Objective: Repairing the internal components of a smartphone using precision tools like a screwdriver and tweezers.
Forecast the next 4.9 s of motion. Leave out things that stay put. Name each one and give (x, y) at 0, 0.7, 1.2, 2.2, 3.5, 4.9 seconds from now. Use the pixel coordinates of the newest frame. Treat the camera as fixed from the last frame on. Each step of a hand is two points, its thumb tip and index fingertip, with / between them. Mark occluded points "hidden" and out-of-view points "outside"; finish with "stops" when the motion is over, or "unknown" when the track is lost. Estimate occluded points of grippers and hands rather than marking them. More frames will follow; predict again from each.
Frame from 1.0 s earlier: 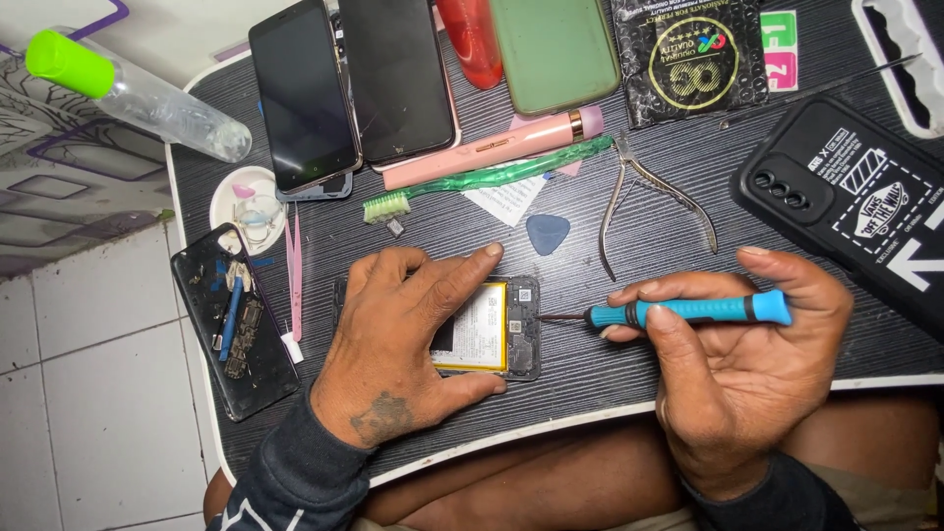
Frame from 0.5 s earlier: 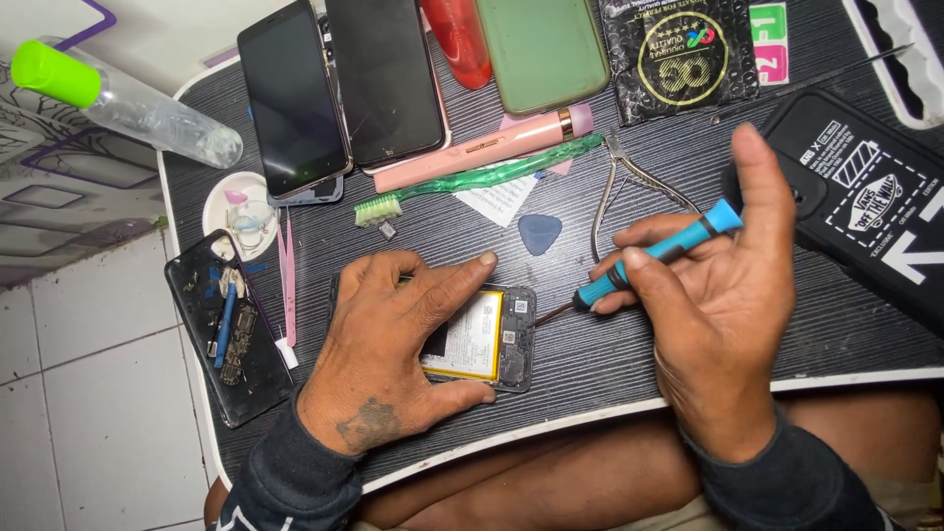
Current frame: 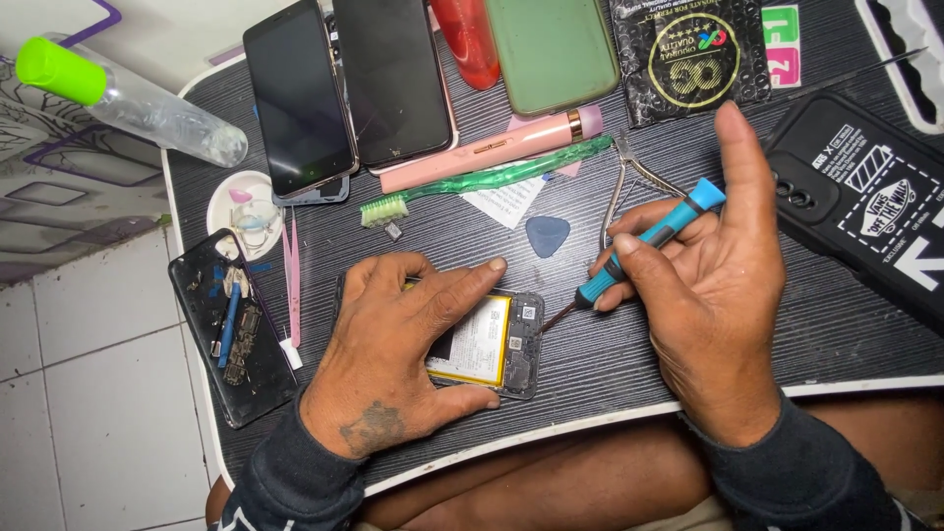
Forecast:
blue precision screwdriver: (642, 251) (624, 247) (620, 252) (643, 270) (563, 247) (554, 243)
left hand: (501, 408)/(493, 265) (493, 409)/(493, 270) (490, 405)/(496, 276) (492, 407)/(494, 273) (479, 407)/(500, 281) (473, 409)/(498, 376)
right hand: (621, 238)/(732, 112) (608, 228)/(711, 101) (600, 235)/(698, 106) (621, 252)/(723, 135) (537, 243)/(576, 106) (532, 235)/(584, 88)

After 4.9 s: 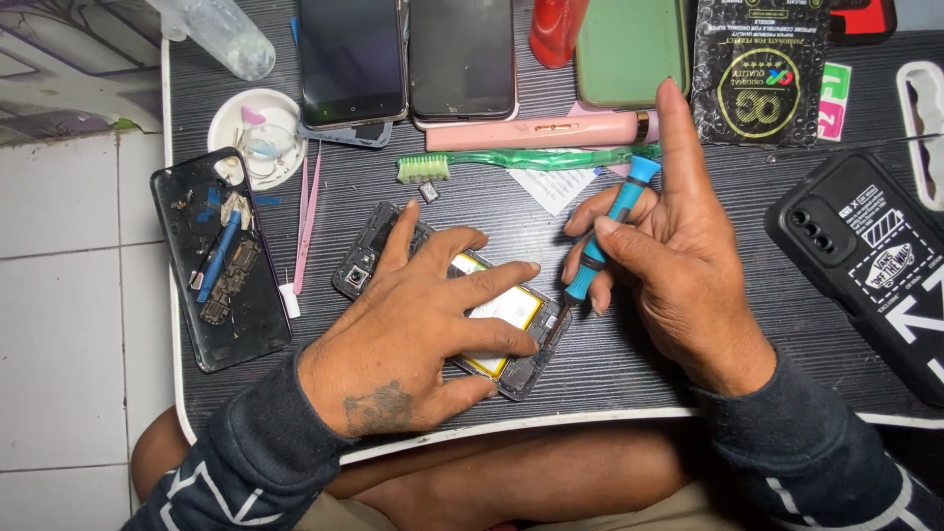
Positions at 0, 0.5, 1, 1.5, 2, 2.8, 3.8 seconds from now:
blue precision screwdriver: (608, 233) (606, 236) (606, 235) (605, 236) (606, 236) (613, 240) (685, 341)
left hand: (487, 384)/(524, 355) (505, 389)/(526, 353) (506, 393)/(525, 352) (503, 395)/(527, 351) (544, 422)/(526, 354) (541, 372)/(512, 367) (533, 370)/(529, 353)
right hand: (595, 221)/(674, 87) (595, 219)/(671, 84) (594, 219)/(668, 86) (593, 220)/(668, 87) (594, 218)/(672, 88) (605, 218)/(696, 78) (686, 331)/(846, 255)

